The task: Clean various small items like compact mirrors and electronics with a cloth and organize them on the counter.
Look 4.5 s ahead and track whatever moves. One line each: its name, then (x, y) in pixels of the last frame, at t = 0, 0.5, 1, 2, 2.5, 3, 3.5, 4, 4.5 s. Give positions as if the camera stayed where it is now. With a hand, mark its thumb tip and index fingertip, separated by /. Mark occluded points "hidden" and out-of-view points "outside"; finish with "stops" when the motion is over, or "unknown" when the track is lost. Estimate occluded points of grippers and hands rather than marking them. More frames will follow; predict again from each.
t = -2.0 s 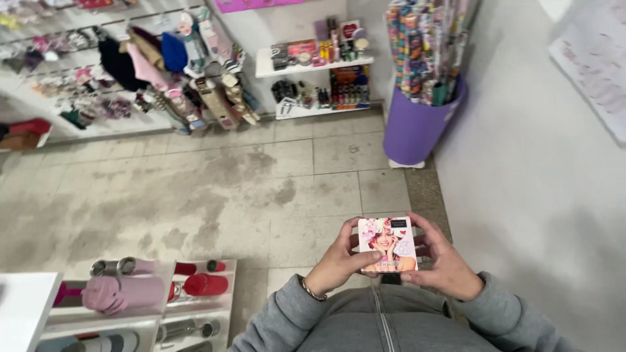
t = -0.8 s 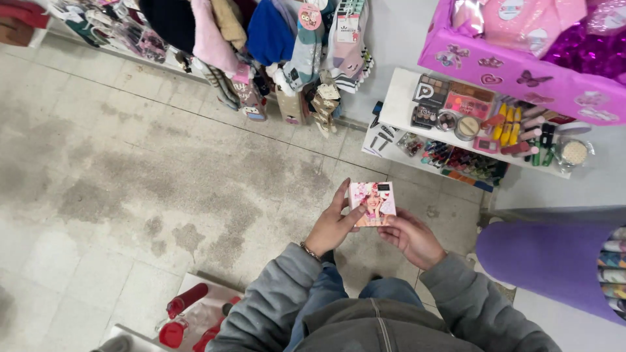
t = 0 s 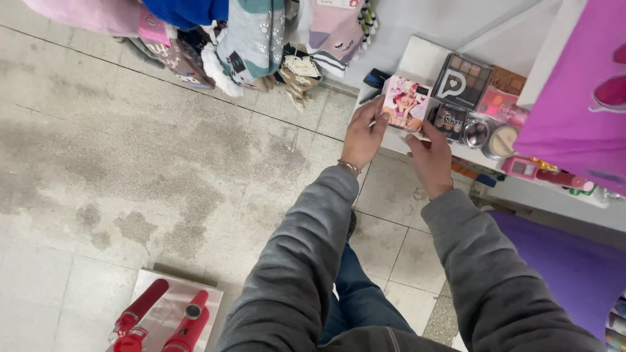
pink illustrated cosmetic box: (405, 103) (429, 57) (421, 52) stops
left hand: (385, 115)/(382, 95) (411, 90)/(408, 56) (369, 158)/(375, 134) outside outside outside outside outside outside
right hand: (409, 137)/(423, 122) (411, 103)/(428, 88) (406, 183)/(409, 157) outside outside outside outside outside outside

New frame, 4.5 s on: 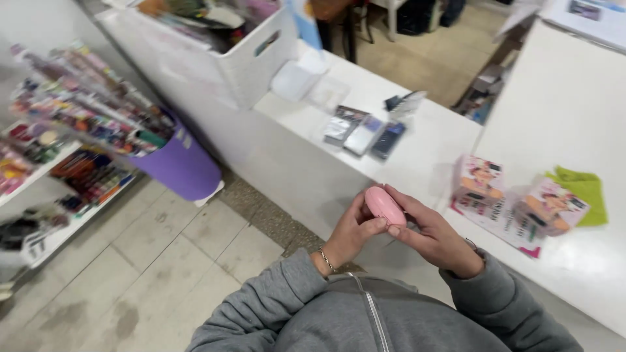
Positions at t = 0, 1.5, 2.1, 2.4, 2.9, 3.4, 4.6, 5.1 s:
round pink powder compact: (384, 207) outside outside outside outside outside outside outside
left hand: (384, 219)/(378, 184) outside outside outside outside outside outside outside
right hand: (386, 233)/(383, 188) outside outside outside outside outside outside outside

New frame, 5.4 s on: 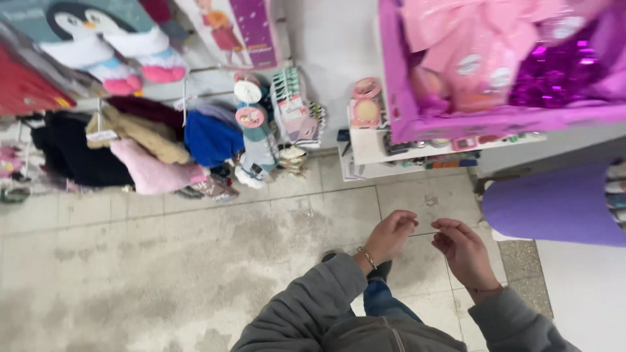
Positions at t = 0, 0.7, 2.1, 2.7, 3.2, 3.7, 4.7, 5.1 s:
pink illustrated cosmetic box: hidden hidden outside hidden hidden hidden outside (512, 309)
left hand: (415, 225)/(418, 216) outside outside outside outside outside outside (464, 286)/(426, 262)
right hand: (446, 229)/(442, 221) outside outside outside outside outside outside/(598, 342) (480, 262)/(465, 241)

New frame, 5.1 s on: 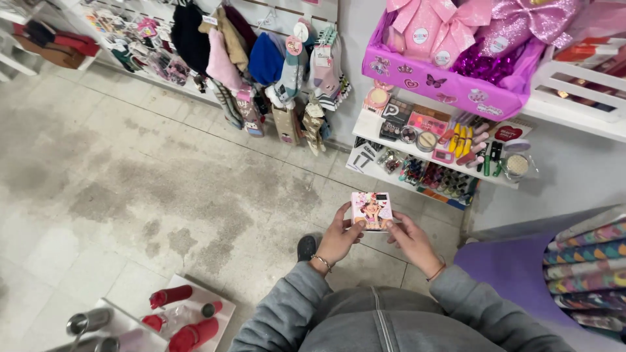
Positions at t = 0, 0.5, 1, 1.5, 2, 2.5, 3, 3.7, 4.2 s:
pink illustrated cosmetic box: (371, 211) (363, 147) (378, 137) (362, 128) stops
left hand: (364, 223)/(350, 205) (359, 154)/(352, 150) (370, 151)/(357, 142) (441, 245)/(444, 234) outside outside outside unknown
right hand: (389, 223)/(390, 213) (365, 183)/(370, 183) (365, 190)/(366, 187) (419, 258)/(420, 250) outside outside outside unknown

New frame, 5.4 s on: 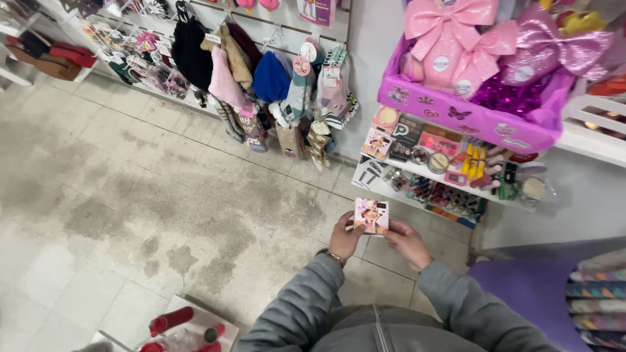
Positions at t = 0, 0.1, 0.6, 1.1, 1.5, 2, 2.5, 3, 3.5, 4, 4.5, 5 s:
pink illustrated cosmetic box: (371, 216) (369, 200) (376, 151) (376, 145) (377, 142) (377, 142) (377, 142) (377, 142) hidden hidden hidden hidden
left hand: (364, 226)/(354, 212) (361, 209)/(354, 198) (368, 166)/(366, 154) (367, 169)/(359, 157) (366, 162)/(359, 152) (363, 199)/(368, 194) (404, 232)/(415, 230) outside outside outside unknown
right hand: (382, 231)/(388, 221) (379, 215)/(388, 207) (381, 171)/(387, 161) (375, 160)/(387, 162) (378, 159)/(388, 156) (366, 194)/(365, 192) (418, 238)/(409, 231) outside outside outside unknown

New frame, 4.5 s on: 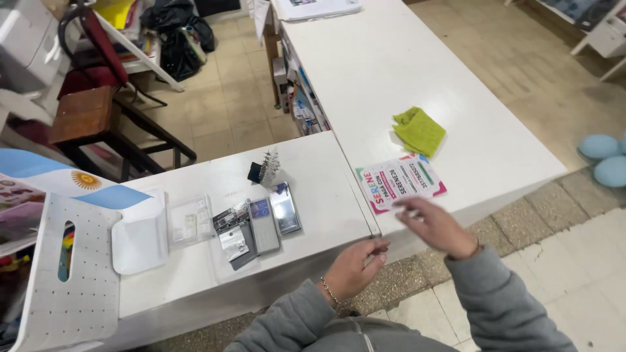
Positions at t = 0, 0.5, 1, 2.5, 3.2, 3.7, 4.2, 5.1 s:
lime green cloth: (419, 130) (420, 123) (449, 137) (376, 198) (375, 189) (436, 145) (424, 157) (419, 158)
black card of pearl earrings: (255, 172) (255, 172) (255, 172) (372, 207) (352, 169) (375, 140) (383, 144) (383, 144)
clear card of earrings: (271, 165) (271, 165) (271, 165) (271, 165) (271, 165) (271, 165) (311, 169) (403, 179)
left hand: (383, 258)/(387, 244) (388, 237)/(385, 216) (385, 233)/(379, 223) (359, 199)/(359, 187) (335, 177)/(333, 169) (359, 146)/(360, 135) (291, 148)/(282, 138) (385, 171)/(383, 163)
right hand: (401, 218)/(395, 205) (425, 130)/(424, 116) (466, 143)/(457, 127) (375, 195)/(357, 179) (385, 187)/(377, 182) (444, 145)/(441, 129) (432, 157)/(426, 141) (433, 161)/(423, 153)

